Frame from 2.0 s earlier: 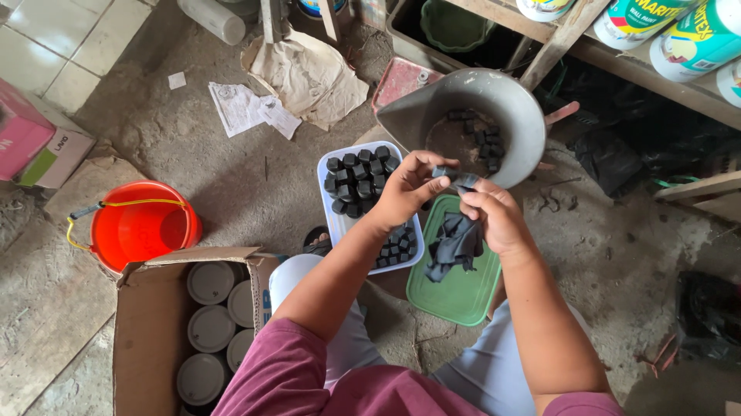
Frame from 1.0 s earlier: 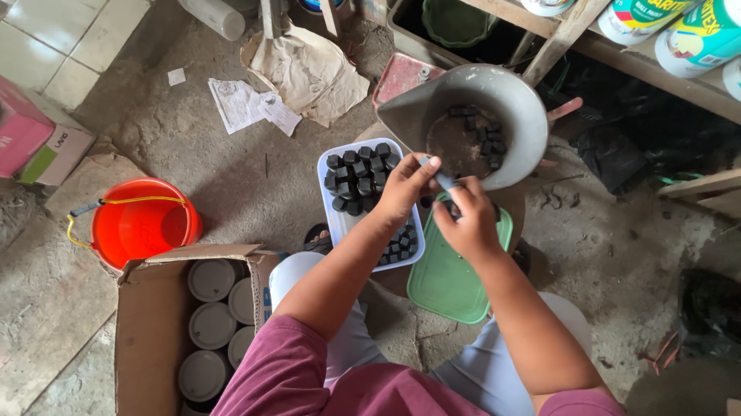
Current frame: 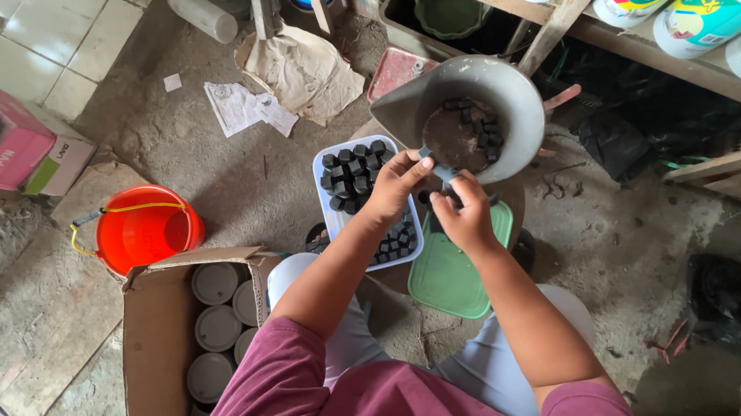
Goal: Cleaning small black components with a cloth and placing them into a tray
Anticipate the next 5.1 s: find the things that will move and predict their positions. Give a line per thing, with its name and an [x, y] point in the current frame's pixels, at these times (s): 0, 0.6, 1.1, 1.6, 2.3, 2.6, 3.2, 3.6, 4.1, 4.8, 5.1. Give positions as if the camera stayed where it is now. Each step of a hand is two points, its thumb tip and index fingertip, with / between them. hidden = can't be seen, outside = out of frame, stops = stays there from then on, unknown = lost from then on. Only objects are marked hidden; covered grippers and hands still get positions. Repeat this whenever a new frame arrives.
dark gray cloth: [450, 187] [435, 222] [437, 216] [438, 219] [439, 224] [434, 228] [455, 181] [463, 180] [464, 186] [468, 185] [462, 171]
small black hexagonal component: [426, 155] [428, 162] [432, 168] [436, 166] [438, 161] [444, 167] [432, 157] [439, 164] [446, 169] [451, 174] [430, 165]
left hand: [431, 162]/[431, 158] [436, 165]/[434, 159] [447, 175]/[443, 158] [451, 178]/[441, 150] [450, 177]/[436, 139] [455, 181]/[450, 156] [443, 170]/[432, 158] [452, 178]/[439, 163] [456, 183]/[445, 166] [454, 185]/[452, 167] [438, 179]/[433, 163]
right hand: [432, 191]/[438, 191] [443, 188]/[441, 176] [451, 186]/[451, 179] [452, 182]/[452, 177] [459, 188]/[450, 171] [457, 186]/[452, 177] [449, 189]/[450, 181] [468, 180]/[474, 187] [479, 176]/[482, 184] [483, 182]/[483, 187] [471, 186]/[472, 173]

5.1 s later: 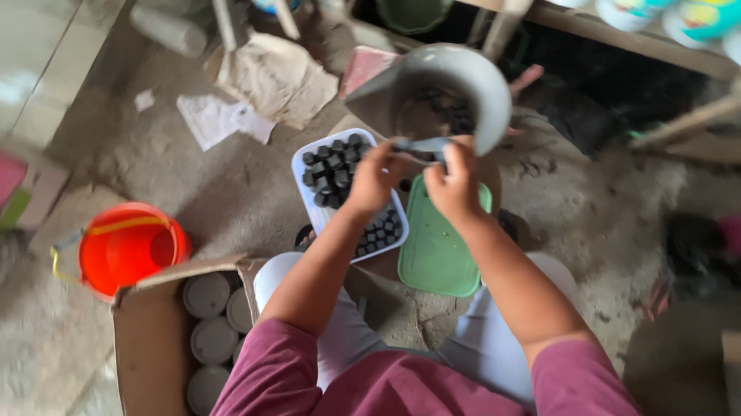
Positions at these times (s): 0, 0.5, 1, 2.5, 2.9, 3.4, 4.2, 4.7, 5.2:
dark gray cloth: [431, 148] [406, 178] [417, 191] [435, 202] [436, 205] [455, 213] [444, 207] [446, 216] [446, 219]
small black hexagonal component: [401, 147] hidden hidden [412, 182] [407, 183] [410, 184] [414, 189] [412, 188] [412, 175]
left hand: [410, 160]/[404, 145] [396, 176]/[384, 175] [378, 153]/[372, 150] [408, 190]/[408, 167] [408, 196]/[400, 168] [417, 197]/[404, 171] [413, 203]/[397, 178] [415, 201]/[397, 167] [410, 183]/[408, 165]
right hand: [441, 162]/[441, 149] [317, 169]/[311, 158] [419, 203]/[419, 188] [439, 193]/[445, 199] [452, 195]/[454, 196] [467, 201]/[470, 215] [459, 206]/[455, 216] [462, 206]/[458, 217] [465, 203]/[463, 215]

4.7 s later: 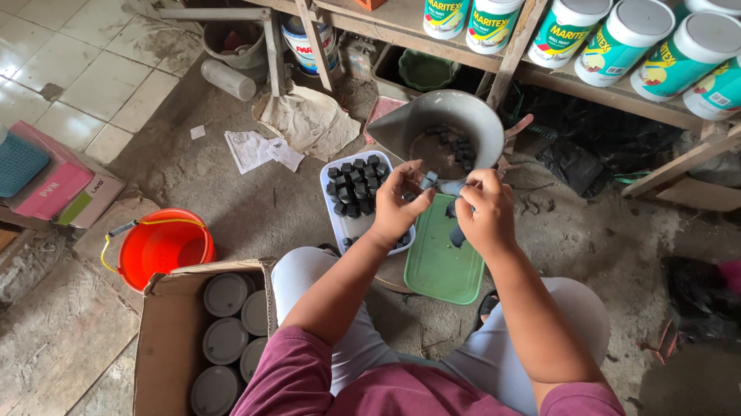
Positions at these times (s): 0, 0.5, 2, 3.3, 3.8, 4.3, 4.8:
dark gray cloth: [455, 202] [455, 203] [442, 218] [440, 184] [435, 198] [440, 205] [420, 210]
small black hexagonal component: [428, 180] [428, 175] [421, 179] [430, 185] [439, 176] [453, 167] [434, 182]
left hand: [430, 191]/[417, 163] [427, 181]/[425, 168] [417, 170]/[419, 184] [422, 178]/[427, 184] [425, 178]/[431, 180] [445, 193]/[441, 186] [428, 183]/[432, 186]
right hand: [468, 194]/[465, 202] [470, 190]/[468, 199] [435, 204]/[440, 193] [422, 189]/[437, 181] [425, 183]/[432, 173] [436, 174]/[443, 165] [423, 196]/[437, 174]

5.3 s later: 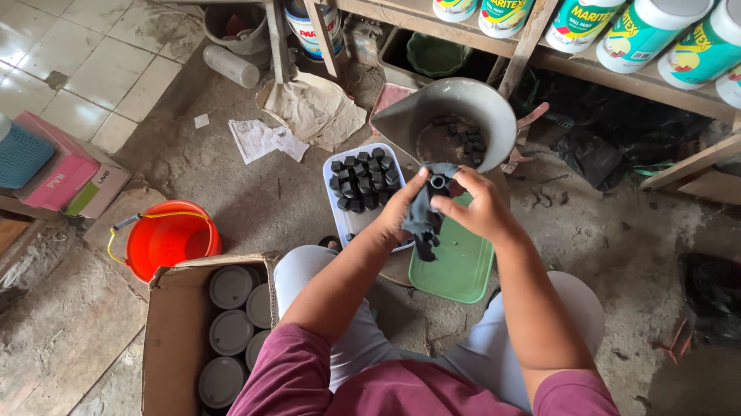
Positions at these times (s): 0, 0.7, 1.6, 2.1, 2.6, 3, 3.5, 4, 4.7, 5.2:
dark gray cloth: [423, 214] [422, 219] [426, 217] [412, 195] [419, 198] [429, 199] [445, 204] [446, 207] [454, 207] [443, 204]
left hand: [429, 168]/[446, 181] [433, 176]/[441, 185] [436, 181]/[442, 186] [408, 158]/[415, 153] [417, 162]/[425, 157] [428, 172]/[433, 164] [442, 185]/[435, 164] [443, 186]/[437, 163] [439, 187]/[430, 163] [438, 189]/[425, 166]
right hand: [427, 199]/[439, 180] [429, 193]/[435, 176] [434, 193]/[443, 177] [478, 172]/[484, 168] [455, 188]/[463, 167] [488, 167]/[477, 166] [450, 173]/[452, 170] [448, 175]/[452, 171] [467, 169]/[473, 168] [444, 175]/[452, 173]

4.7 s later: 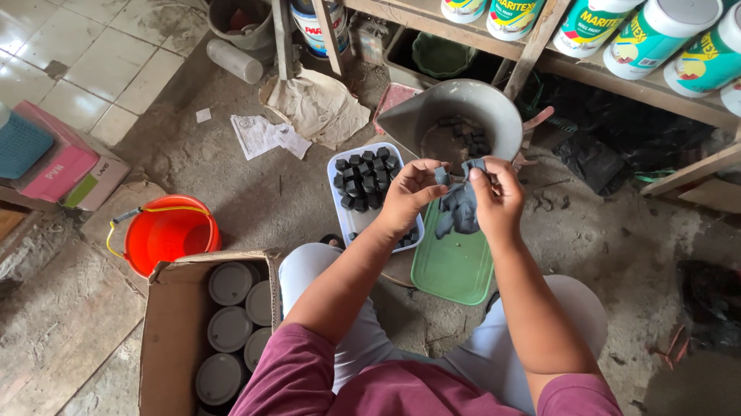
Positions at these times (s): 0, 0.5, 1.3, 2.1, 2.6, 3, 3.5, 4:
left hand: [445, 188]/[436, 164] [444, 190]/[431, 166] [443, 189]/[430, 165] [444, 192]/[434, 171] [442, 189]/[439, 169] [443, 192]/[438, 170] [436, 186]/[441, 175] [433, 187]/[432, 179]
right hand: [475, 171]/[480, 170] [452, 176]/[459, 175] [441, 187]/[450, 187] [445, 187]/[455, 184] [448, 184]/[459, 180] [452, 182]/[459, 180] [461, 183]/[463, 179] [449, 190]/[455, 185]

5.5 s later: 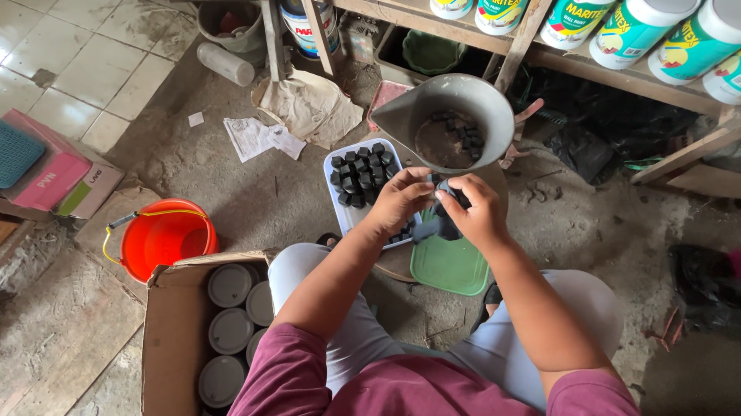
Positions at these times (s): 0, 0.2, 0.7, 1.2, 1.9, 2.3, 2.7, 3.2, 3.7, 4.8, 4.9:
dark gray cloth: [446, 214] [457, 207] [449, 219] [463, 216] [469, 217] [468, 215] [464, 215] [464, 217] [467, 217] [458, 228] [456, 222]
small black hexagonal component: [434, 180] [434, 180] [431, 183] [402, 180] [390, 205] [394, 208] [393, 209] [395, 209] [394, 208] hidden hidden
left hand: [433, 186]/[430, 171] [435, 188]/[429, 172] [435, 191]/[430, 172] [410, 188]/[402, 170] [389, 213]/[391, 202] [391, 218]/[392, 207] [389, 216]/[392, 206] [390, 217]/[392, 206] [388, 214]/[391, 206] [419, 188]/[416, 181] [441, 176]/[435, 168]
right hand: [440, 191]/[448, 185] [442, 190]/[451, 182] [442, 191]/[448, 184] [456, 190]/[463, 187] [460, 198]/[467, 194] [459, 199]/[465, 195] [457, 200]/[463, 196] [458, 200]/[464, 196] [460, 199]/[466, 194] [455, 221]/[449, 216] [455, 223]/[451, 217]

